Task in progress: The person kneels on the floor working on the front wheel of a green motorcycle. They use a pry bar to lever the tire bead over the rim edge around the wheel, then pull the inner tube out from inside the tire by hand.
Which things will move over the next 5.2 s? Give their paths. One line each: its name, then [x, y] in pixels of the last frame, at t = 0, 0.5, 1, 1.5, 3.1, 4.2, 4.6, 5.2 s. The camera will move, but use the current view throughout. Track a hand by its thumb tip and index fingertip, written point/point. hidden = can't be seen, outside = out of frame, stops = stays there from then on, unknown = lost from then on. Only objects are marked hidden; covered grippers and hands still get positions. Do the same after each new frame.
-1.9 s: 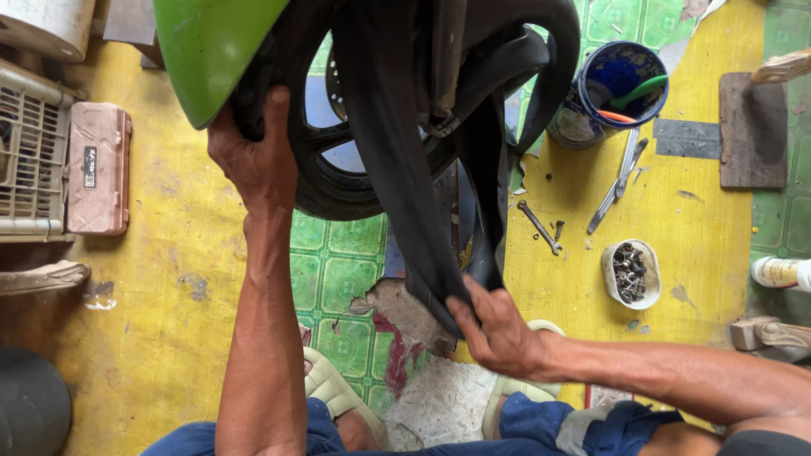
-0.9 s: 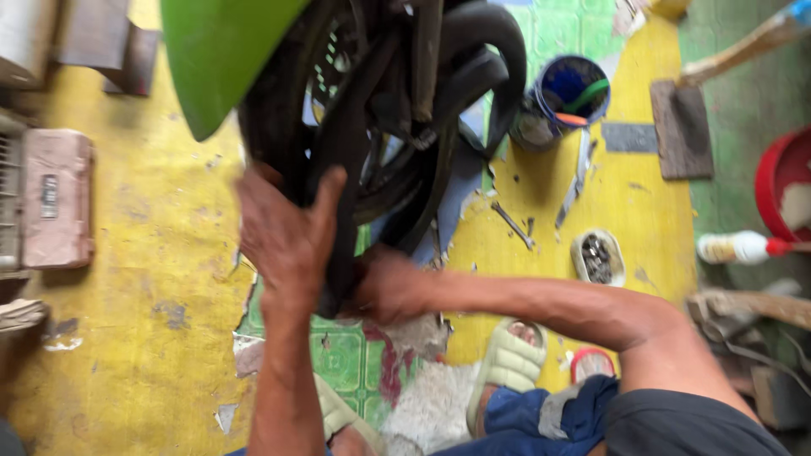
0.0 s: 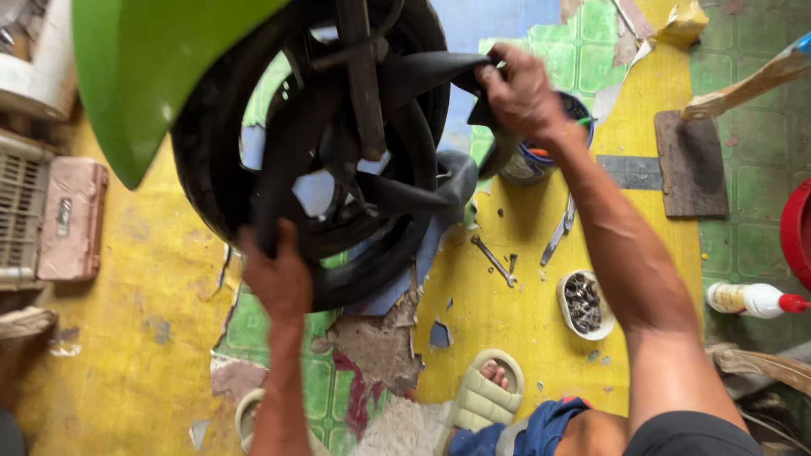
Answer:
black inner tube: [463, 82] [465, 146] stops
flat black rubber tire liner: [289, 177] [247, 176] [228, 160] [273, 155] [243, 163] [317, 256] [303, 275] [288, 296]
left hand: [288, 220]/[275, 227] [233, 206]/[217, 215] [190, 198]/[168, 192] [226, 199]/[218, 201] [160, 217]/[178, 225] [148, 161]/[162, 147] [108, 140]/[132, 117] [104, 157]/[129, 140]
right hand: [478, 70]/[482, 69] [494, 118]/[500, 119] [411, 103]/[412, 115] outside unknown

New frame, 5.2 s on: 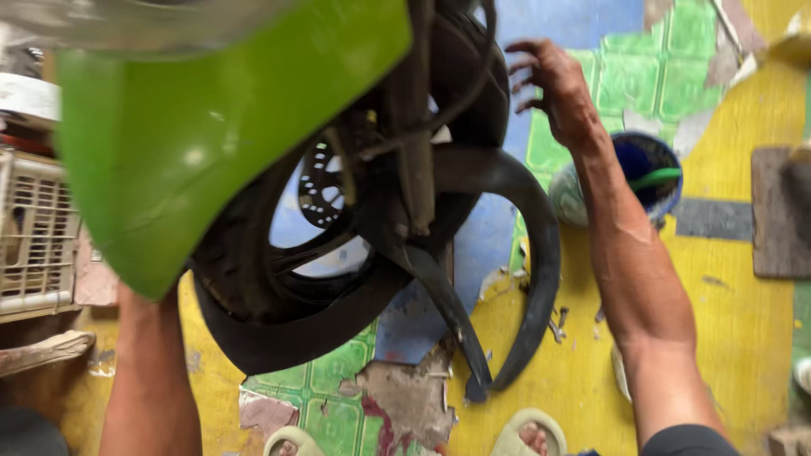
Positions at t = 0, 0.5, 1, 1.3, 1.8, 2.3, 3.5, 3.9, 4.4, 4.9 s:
flat black rubber tire liner: [317, 329] [343, 325] [314, 318] [308, 316] [326, 321] [348, 314] [334, 313] [369, 316] [253, 289] [365, 321]
motorcycle front wheel with black tire: [348, 171] [348, 171] [348, 171] [348, 171] [348, 171] [348, 171] [372, 146] [378, 150] [369, 155] [359, 136]
left hand: [130, 189]/[155, 168] [128, 188]/[148, 171] [166, 187]/[182, 175] [157, 195]/[171, 189] [219, 246]/[225, 230] [302, 301]/[296, 283] [378, 287]/[374, 271] [355, 272]/[356, 265] [243, 238]/[254, 245] [309, 265]/[306, 253]
right hand: [537, 48]/[514, 48] [494, 46]/[490, 43] [494, 76]/[488, 85] [490, 132]/[479, 138] [498, 132]/[504, 126] [432, 263]/[456, 220] [334, 281]/[323, 240] [320, 223]/[318, 210] [337, 297]/[341, 250] [453, 263]/[451, 231]

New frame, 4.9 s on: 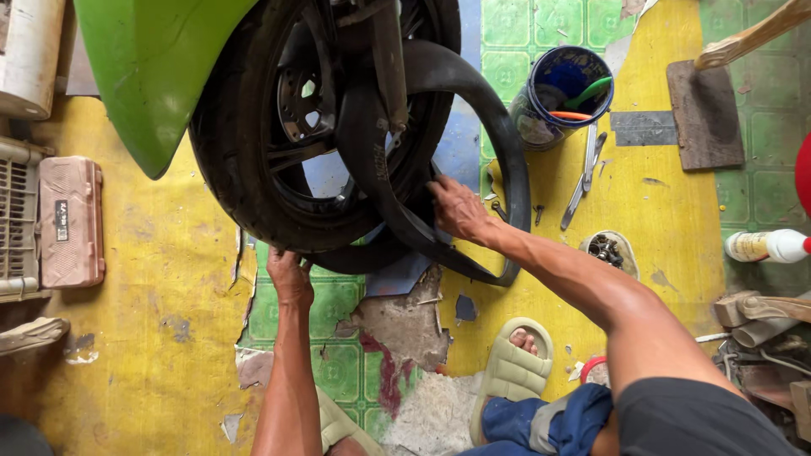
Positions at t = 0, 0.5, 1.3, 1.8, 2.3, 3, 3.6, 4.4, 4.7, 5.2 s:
flat black rubber tire liner: [355, 260] [200, 224] [315, 157] stops
motorcycle front wheel with black tire: [323, 101] [323, 101] [325, 106] [314, 109] [316, 114] [323, 113] [316, 114] [315, 114] [315, 117] [316, 122]
left hand: [288, 235]/[283, 225] [144, 192]/[140, 197] [316, 203]/[254, 206] [355, 236]/[332, 220] [335, 257]/[340, 237] [341, 251]/[344, 241] [328, 260]/[332, 247] [307, 268]/[309, 259] [306, 263]/[308, 260] [328, 267]/[330, 262]
right hand: [428, 214]/[423, 185] [422, 229]/[416, 211] [384, 251]/[370, 208] [371, 244]/[368, 211] [364, 268]/[347, 244] [389, 240]/[383, 224] [392, 242]/[379, 219] [343, 275]/[335, 253] [390, 243]/[381, 213] [362, 271]/[350, 245]

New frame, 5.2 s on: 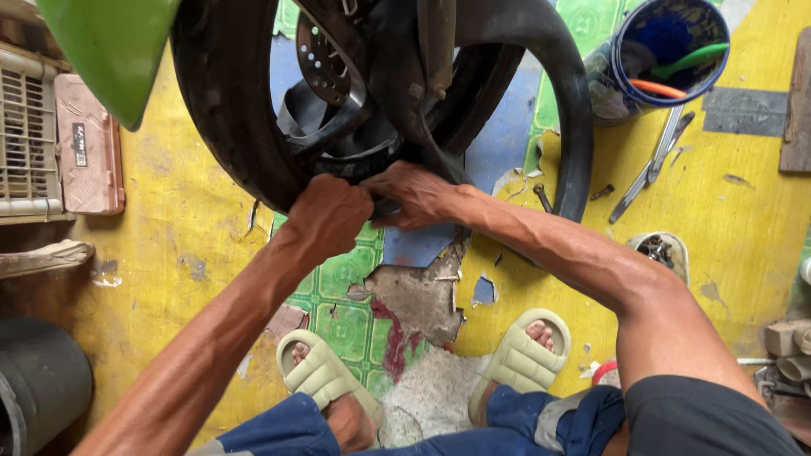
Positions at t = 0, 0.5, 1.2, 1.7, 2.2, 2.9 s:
left hand: [346, 225]/[349, 220] [332, 217]/[335, 212] [337, 229]/[339, 218] [327, 224]/[330, 214] [355, 217]/[359, 205] [353, 216]/[355, 210]
right hand: [381, 232]/[372, 203] [410, 209]/[403, 179] [365, 239]/[352, 214] [425, 196]/[420, 162] [385, 223]/[363, 200] [423, 202]/[423, 169]

